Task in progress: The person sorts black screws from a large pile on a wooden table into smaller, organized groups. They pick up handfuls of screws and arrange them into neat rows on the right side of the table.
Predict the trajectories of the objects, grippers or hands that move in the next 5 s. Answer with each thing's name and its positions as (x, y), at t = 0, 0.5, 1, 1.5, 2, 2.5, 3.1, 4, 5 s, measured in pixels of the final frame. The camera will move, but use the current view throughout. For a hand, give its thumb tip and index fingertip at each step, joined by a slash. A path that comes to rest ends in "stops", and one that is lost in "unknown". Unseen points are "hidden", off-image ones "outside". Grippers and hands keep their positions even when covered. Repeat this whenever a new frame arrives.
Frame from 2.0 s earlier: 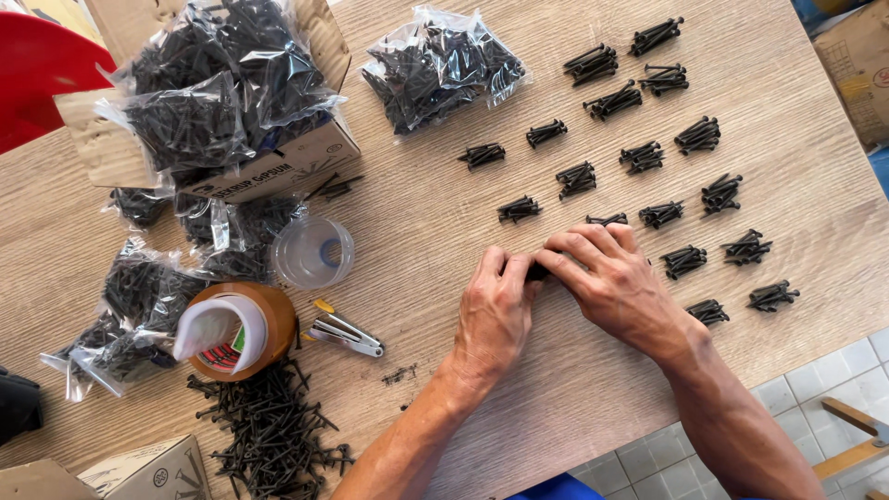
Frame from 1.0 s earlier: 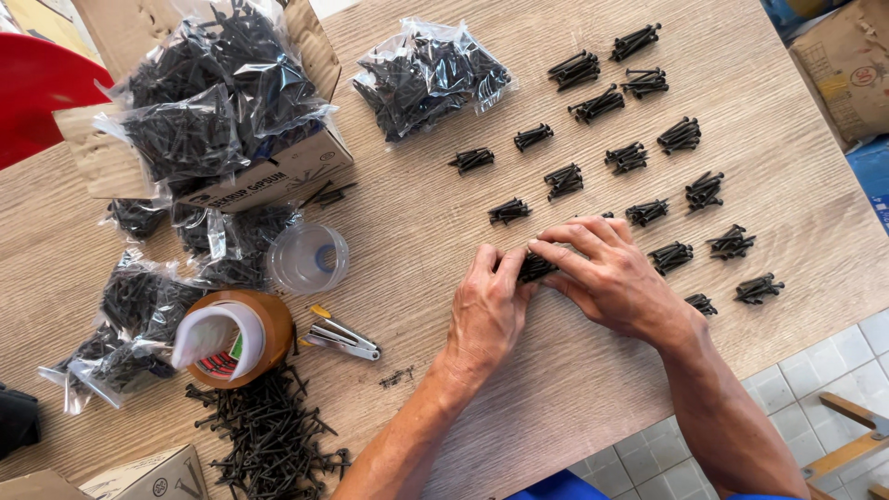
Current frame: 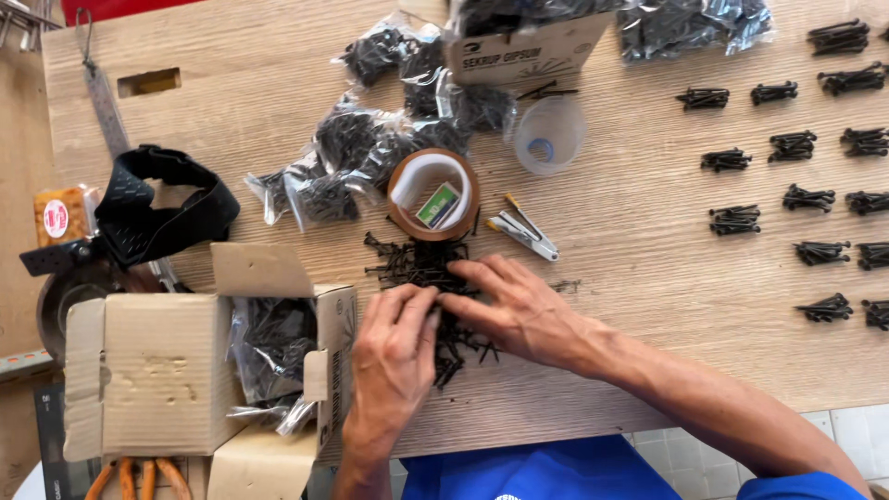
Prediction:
left hand: (434, 313)/(431, 283) (492, 358)/(486, 317) (510, 332)/(526, 314) (559, 343)/(541, 305) (550, 345)/(541, 317) (548, 335)/(546, 304) (542, 320)/(542, 303) (544, 325)/(540, 302) (545, 317)/(549, 293)
right hand: (463, 319)/(442, 295) (547, 300)/(536, 287) (540, 294)/(519, 282) (588, 287)/(575, 272) (565, 277)/(559, 257) (561, 327)/(562, 279) (565, 313)/(578, 308) (575, 310)/(578, 302) (563, 317)/(553, 289)

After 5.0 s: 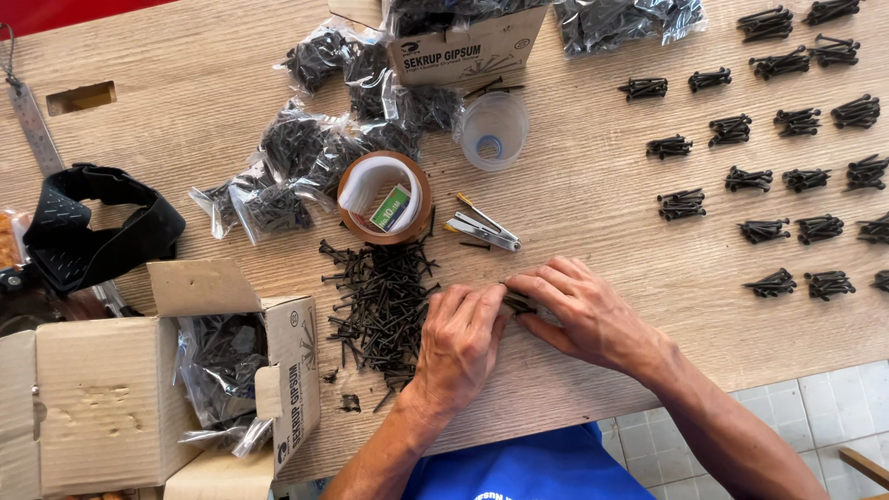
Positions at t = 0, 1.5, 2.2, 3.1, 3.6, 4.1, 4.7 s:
bundle of black screws: (515, 301) (467, 313) (469, 295) (480, 292) stops
left hand: (504, 314)/(504, 290) (457, 345)/(448, 325) (466, 338)/(462, 318) (461, 289)/(473, 275) (464, 284)/(474, 277) (441, 294)/(478, 251) (458, 289)/(487, 255)
right hand: (521, 313)/(508, 286) (476, 301)/(477, 298) (477, 289)/(474, 283) (494, 303)/(471, 269) (497, 306)/(471, 263) (490, 291)/(467, 241) (494, 305)/(481, 276)

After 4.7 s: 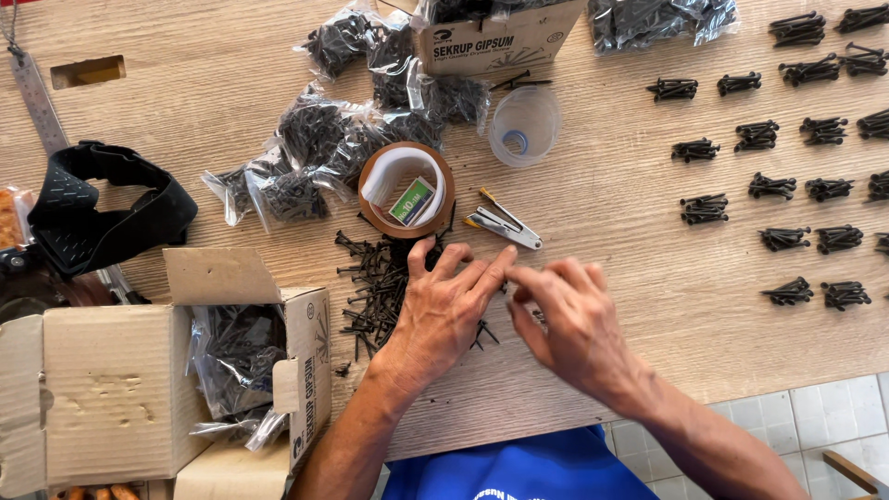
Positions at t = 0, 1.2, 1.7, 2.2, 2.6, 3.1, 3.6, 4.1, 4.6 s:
bundle of black screws: (506, 292) (487, 315) (542, 295) (545, 301) (543, 299) (551, 300) (664, 282) (712, 254) hidden
left hand: (478, 286)/(512, 253) (466, 311)/(493, 246) (511, 333)/(518, 291) (522, 331)/(529, 275) (519, 321)/(524, 290) (528, 307)/(535, 289) (632, 294)/(643, 289) (688, 278)/(687, 254) (671, 281)/(676, 249)
right hand: (515, 303)/(505, 273) (493, 319)/(499, 312) (548, 333)/(550, 321) (554, 316)/(546, 267) (553, 318)/(544, 280) (550, 314)/(545, 284) (668, 293)/(658, 279) (712, 266)/(705, 247) (691, 280)/(694, 257)

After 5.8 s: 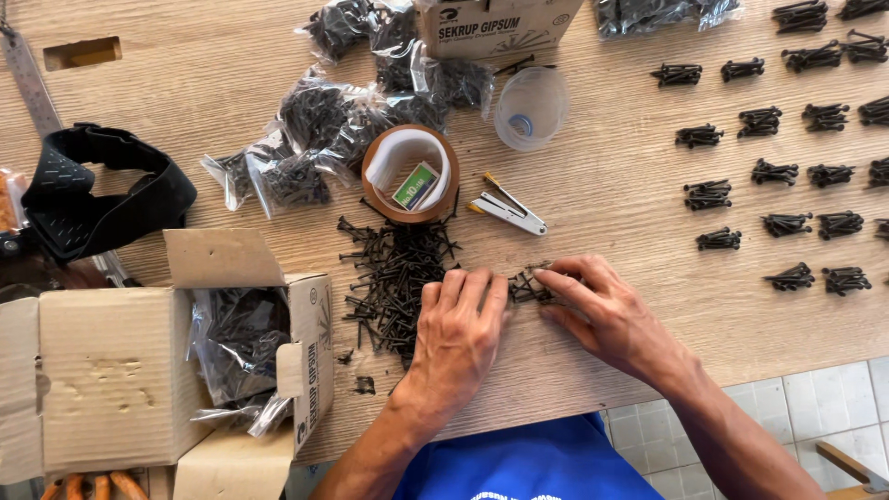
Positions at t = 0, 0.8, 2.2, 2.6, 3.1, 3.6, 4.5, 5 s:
bundle of black screws: (525, 287) (509, 284) (521, 286) (528, 282) (533, 284) (545, 285) (546, 293) (545, 292)
left hand: (511, 308)/(501, 276) (489, 285)/(498, 278) (513, 307)/(504, 291) (516, 303)/(506, 281) (528, 296)/(517, 275) (528, 287)/(529, 272) (501, 281)/(504, 283) (499, 301)/(505, 256)
right hand: (545, 310)/(538, 274) (522, 304)/(517, 295) (544, 296)/(544, 290) (549, 279)/(548, 275) (552, 283)/(550, 278) (569, 278)/(568, 275) (560, 302)/(557, 286) (556, 299)/(558, 294)

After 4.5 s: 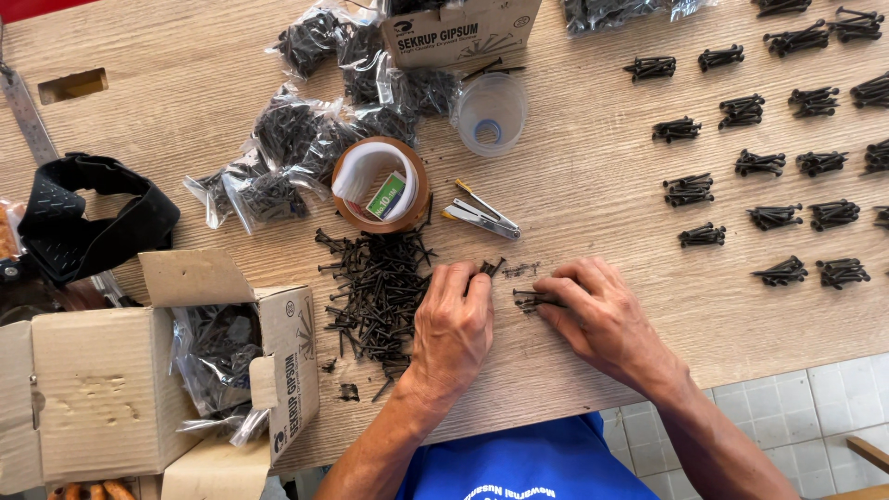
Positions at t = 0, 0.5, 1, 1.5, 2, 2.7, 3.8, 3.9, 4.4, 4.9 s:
bundle of black screws: (525, 297) (523, 297) (511, 295) (512, 299) (522, 314) hidden (533, 310) (531, 311) (513, 321) (499, 311)
left hand: (479, 286)/(482, 289) (478, 307)/(479, 263) (474, 289)/(491, 253) (493, 300)/(509, 260) (490, 299)/(508, 282) (484, 308)/(492, 311) (470, 314)/(483, 303) (469, 311)/(483, 299) (490, 297)/(502, 288) (488, 335)/(491, 281)
right hand: (541, 306)/(536, 290) (536, 303)/(537, 298) (521, 312)/(516, 305) (527, 318)/(519, 312) (534, 330)/(529, 324) (459, 269)/(459, 269) (539, 300)/(533, 288) (546, 310)/(531, 297) (528, 330)/(514, 323) (512, 321)/(496, 285)

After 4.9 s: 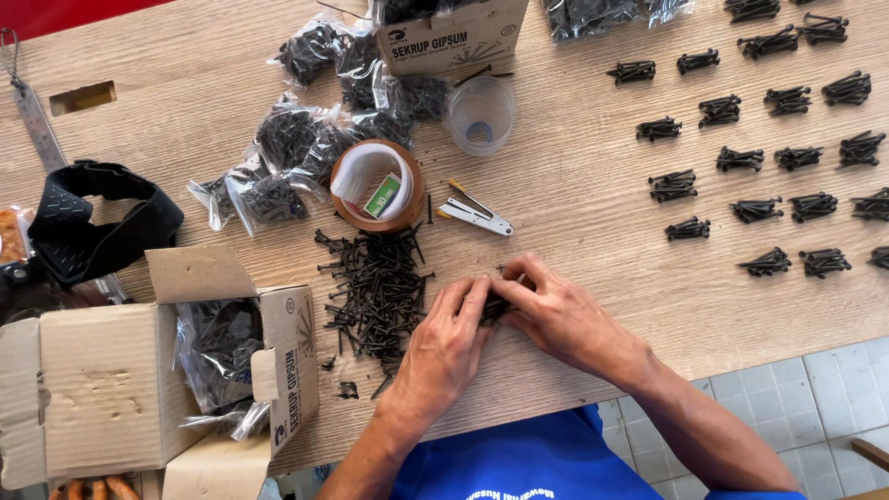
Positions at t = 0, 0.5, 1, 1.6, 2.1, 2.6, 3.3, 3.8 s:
bundle of black screws: (495, 306) (505, 309) (510, 310) (652, 288) (693, 271) stops
left hand: (484, 330)/(485, 276) (496, 318)/(499, 288) (496, 321)/(503, 290) (619, 293)/(634, 290) (684, 279)/(678, 262) (671, 286)/(673, 262) (389, 301)/(387, 274) (425, 312)/(412, 279)
right hand: (508, 316)/(491, 281) (513, 312)/(502, 290) (531, 309)/(511, 293) (659, 300)/(648, 275) (692, 282)/(686, 256) (690, 289)/(687, 256) (447, 317)/(421, 280) (449, 297)/(434, 290)

